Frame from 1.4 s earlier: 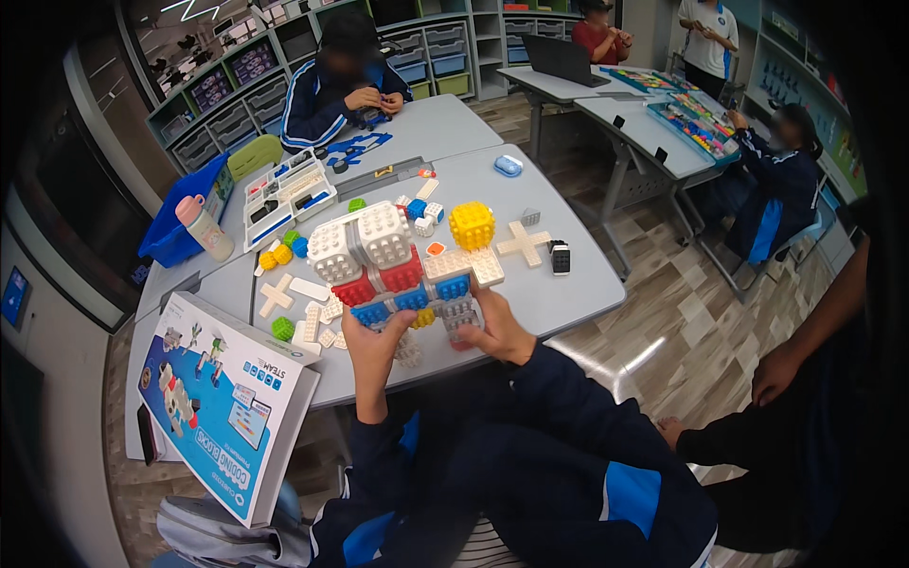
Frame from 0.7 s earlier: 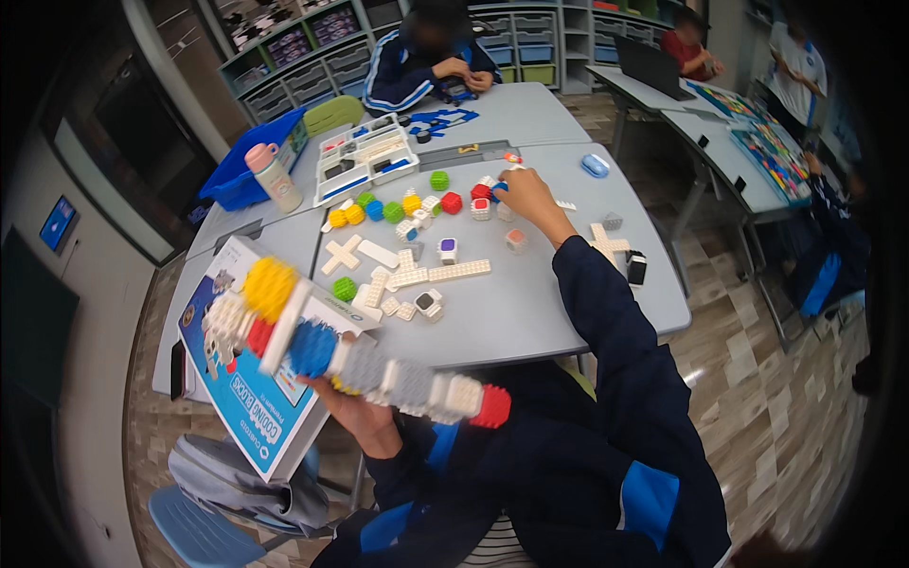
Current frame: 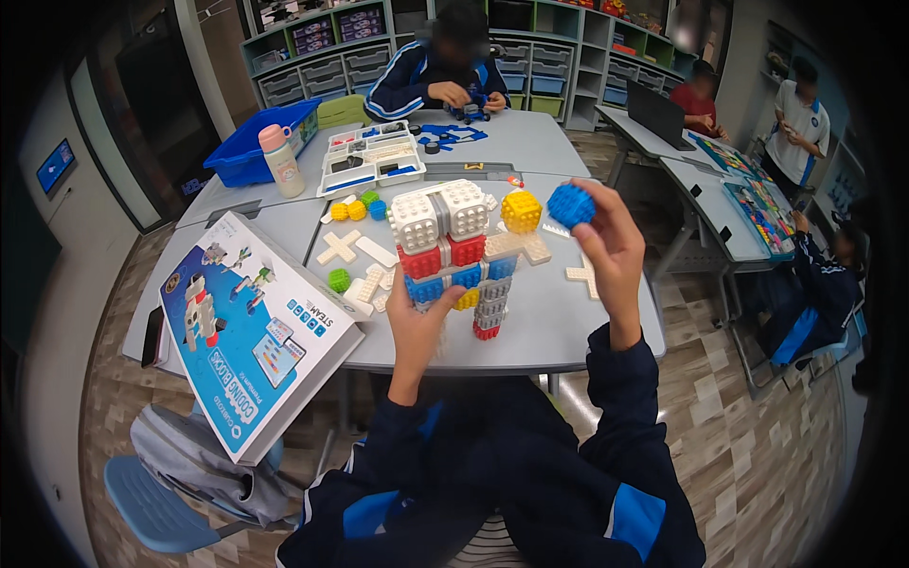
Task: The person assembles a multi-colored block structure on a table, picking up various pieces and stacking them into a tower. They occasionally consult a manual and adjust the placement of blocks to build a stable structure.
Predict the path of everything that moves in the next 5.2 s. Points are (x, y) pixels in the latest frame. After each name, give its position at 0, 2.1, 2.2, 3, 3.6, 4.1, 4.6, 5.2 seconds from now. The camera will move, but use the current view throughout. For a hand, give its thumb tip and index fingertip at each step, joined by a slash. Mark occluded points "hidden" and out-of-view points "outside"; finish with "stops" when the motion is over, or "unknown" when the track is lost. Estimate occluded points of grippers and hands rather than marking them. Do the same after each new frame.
multicolored block robot figure: (452, 258) (465, 256) (465, 256) (464, 260) (461, 259) (458, 257) (458, 256) (472, 244)
blue studded cube: (571, 206) (550, 240) (551, 240) (547, 244) (540, 251) hidden hidden (555, 229)
right hand: (571, 224)/(572, 182) (551, 257)/(547, 224) (551, 257)/(547, 224) (557, 261)/(544, 231) (534, 273)/(530, 231) (499, 289)/(500, 247) (501, 283)/(504, 255) (453, 344)/(453, 308)

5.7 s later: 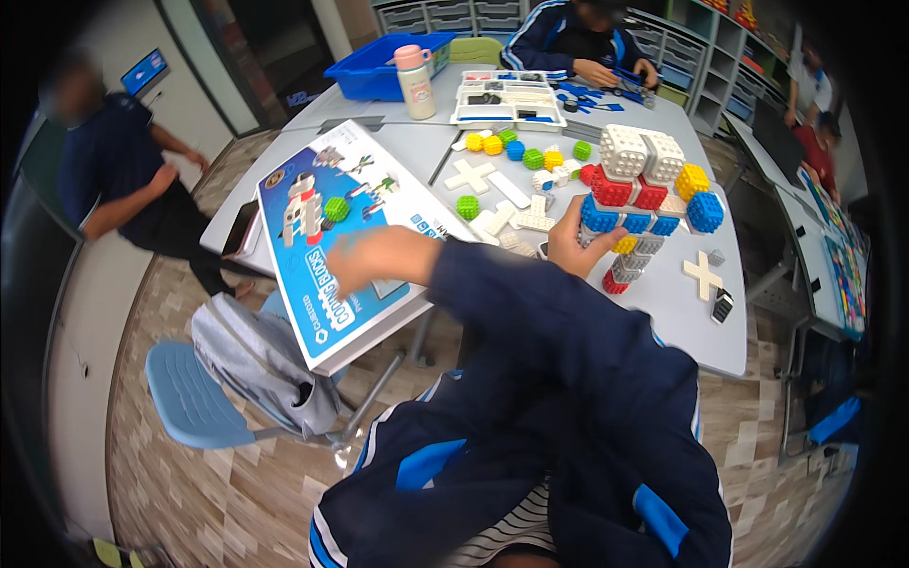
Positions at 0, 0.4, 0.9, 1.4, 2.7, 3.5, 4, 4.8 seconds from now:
blue studded cube: (704, 213) (706, 214) (694, 218) (689, 218) (690, 222) (691, 206) (687, 207) (692, 218)
green studded cube: (335, 209) (331, 221) (660, 307) (688, 183) (685, 182) (680, 185) (679, 184) (696, 151)
right hand: (351, 296)/(342, 274) (334, 248)/(326, 238) (640, 336)/(623, 279) (686, 205)/(691, 168) (688, 199)/(690, 167) (689, 204)/(683, 163) (680, 202)/(681, 161) (711, 152)/(695, 126)

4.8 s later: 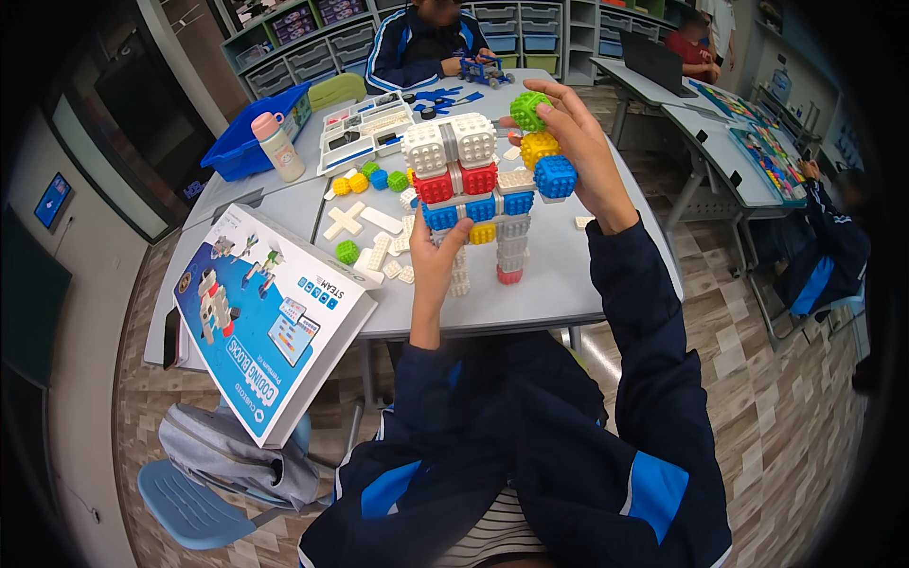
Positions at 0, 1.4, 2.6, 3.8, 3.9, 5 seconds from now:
multicolored block robot figure: (462, 195) (492, 147) stops
blue studded cube: (555, 176) (583, 288) (498, 358) (466, 297) (466, 296) (477, 303)
green studded cube: (530, 111) (590, 243) (480, 325) (456, 264) (456, 263) (472, 266)
yellow cube on white plate: (538, 149) (579, 269) (500, 332) (479, 273) (477, 272) (495, 283)
left hand: (467, 219)/(449, 195) (494, 160)/(472, 143) (463, 313)/(492, 308) (444, 248)/(466, 255) (445, 248)/(466, 256) (475, 254)/(486, 261)
right hand: (539, 104)/(520, 86) (604, 242)/(595, 222) (490, 350)/(496, 284) (573, 254)/(567, 254) (573, 251)/(566, 243) (529, 259)/(531, 241)

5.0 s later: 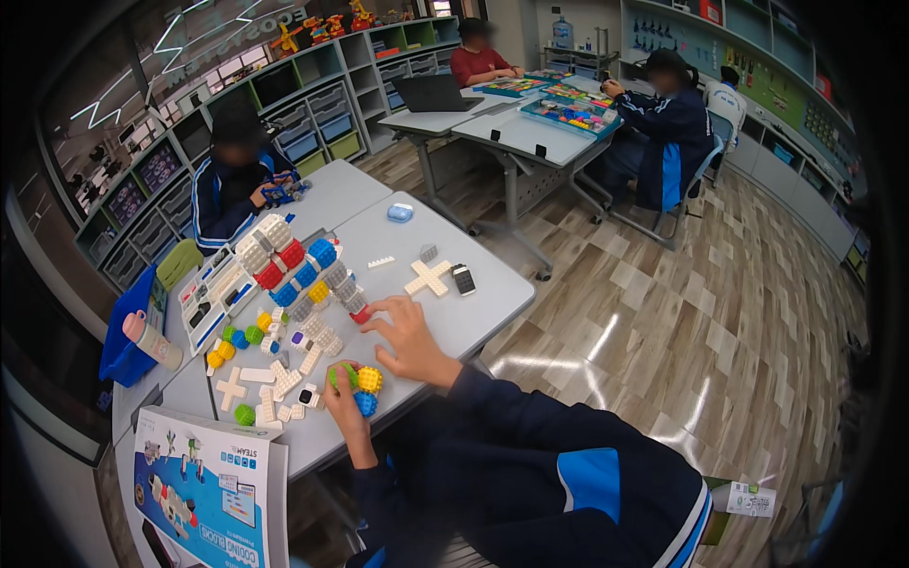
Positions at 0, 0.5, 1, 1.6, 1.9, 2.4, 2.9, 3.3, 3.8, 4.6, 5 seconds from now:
blue studded cube: (364, 403) (366, 405) (376, 388) (397, 377) (399, 375) (396, 373) (398, 371) (397, 369) (399, 372) (407, 250) (347, 213)
green studded cube: (342, 376) (348, 376) (362, 354) (377, 331) (380, 349) (376, 355) (376, 350) (374, 351) (373, 357) (374, 251) (318, 226)
yellow cube on white plate: (368, 379) (370, 381) (379, 364) (383, 358) hidden hidden hidden hidden hidden (386, 241) (328, 209)
left hand: (338, 366)/(352, 365) (322, 374)/(338, 360) (344, 368)/(347, 357) (376, 379)/(364, 351) (376, 371)/(366, 355) (373, 370)/(363, 356) (376, 368)/(365, 354) (372, 366)/(362, 354) (375, 370)/(366, 362) (371, 367)/(366, 353) (326, 352)/(313, 339)
right hand: (380, 346)/(372, 331) (357, 391)/(350, 358) (365, 368)/(370, 339) (383, 341)/(381, 318) (388, 348)/(378, 335) (390, 347)/(372, 344) (385, 336)/(371, 335) (377, 347)/(372, 338) (377, 352)/(375, 348) (387, 266)/(380, 240) (334, 232)/(326, 198)

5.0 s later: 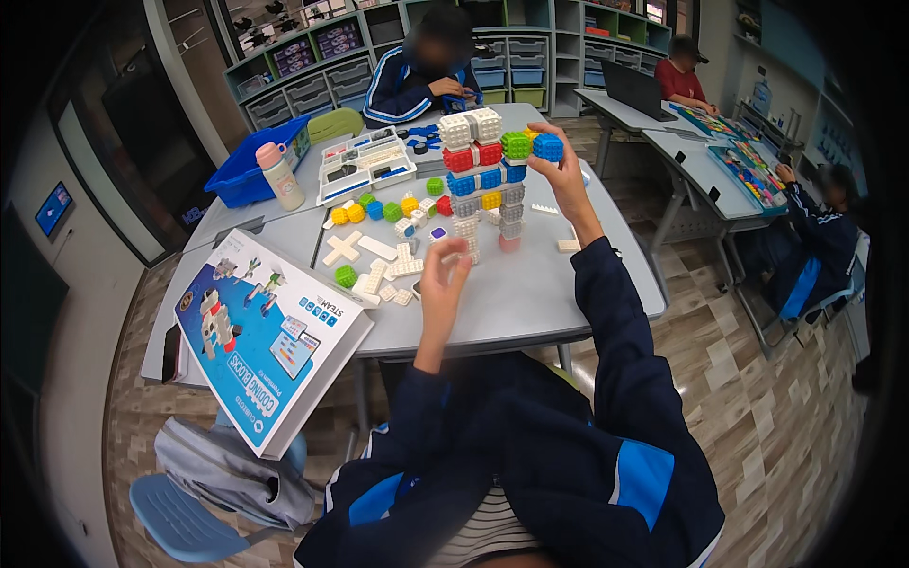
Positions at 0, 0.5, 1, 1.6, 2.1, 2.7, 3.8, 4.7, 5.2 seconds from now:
left hand: (469, 256)/(460, 240) (486, 156)/(453, 135) (486, 157)/(467, 140) (484, 158)/(466, 140) (484, 157)/(467, 140) (486, 159)/(467, 140) (484, 162)/(468, 144) (482, 179)/(469, 164) (473, 193)/(467, 178)
right hand: (529, 158)/(532, 125) (525, 157)/(532, 126) (525, 161)/(530, 136) (522, 166)/(528, 140) (521, 167)/(529, 140) (525, 168)/(530, 141) (517, 167)/(521, 144) (565, 189)/(565, 177) (563, 223)/(563, 211)

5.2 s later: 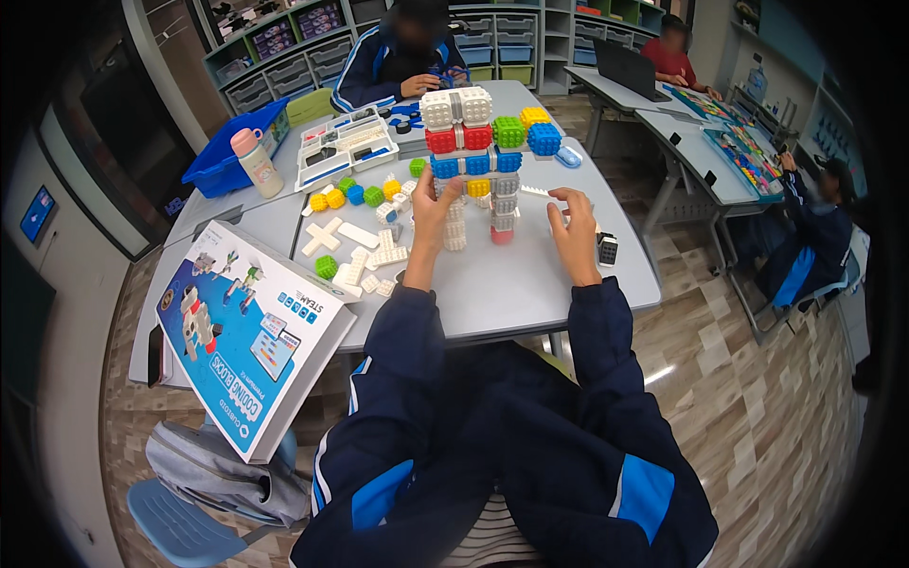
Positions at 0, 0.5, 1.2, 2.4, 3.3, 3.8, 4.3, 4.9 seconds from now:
white cube with black face: hidden hidden (418, 285) (489, 292) (534, 253) (554, 125) (583, 152) (526, 97)
left hand: (459, 176)/(451, 160) (423, 235)/(408, 227) (432, 287)/(406, 262) (485, 303)/(479, 282) (479, 302)/(474, 276) (473, 299)/(475, 279) (476, 300)/(476, 281) (464, 188)/(408, 150)
right hand: (555, 207)/(555, 195) (554, 228)/(552, 223) (525, 271)/(527, 267) (493, 295)/(483, 278) (535, 259)/(537, 228) (560, 143)/(555, 102) (589, 171)/(576, 119) (529, 106)/(525, 81)

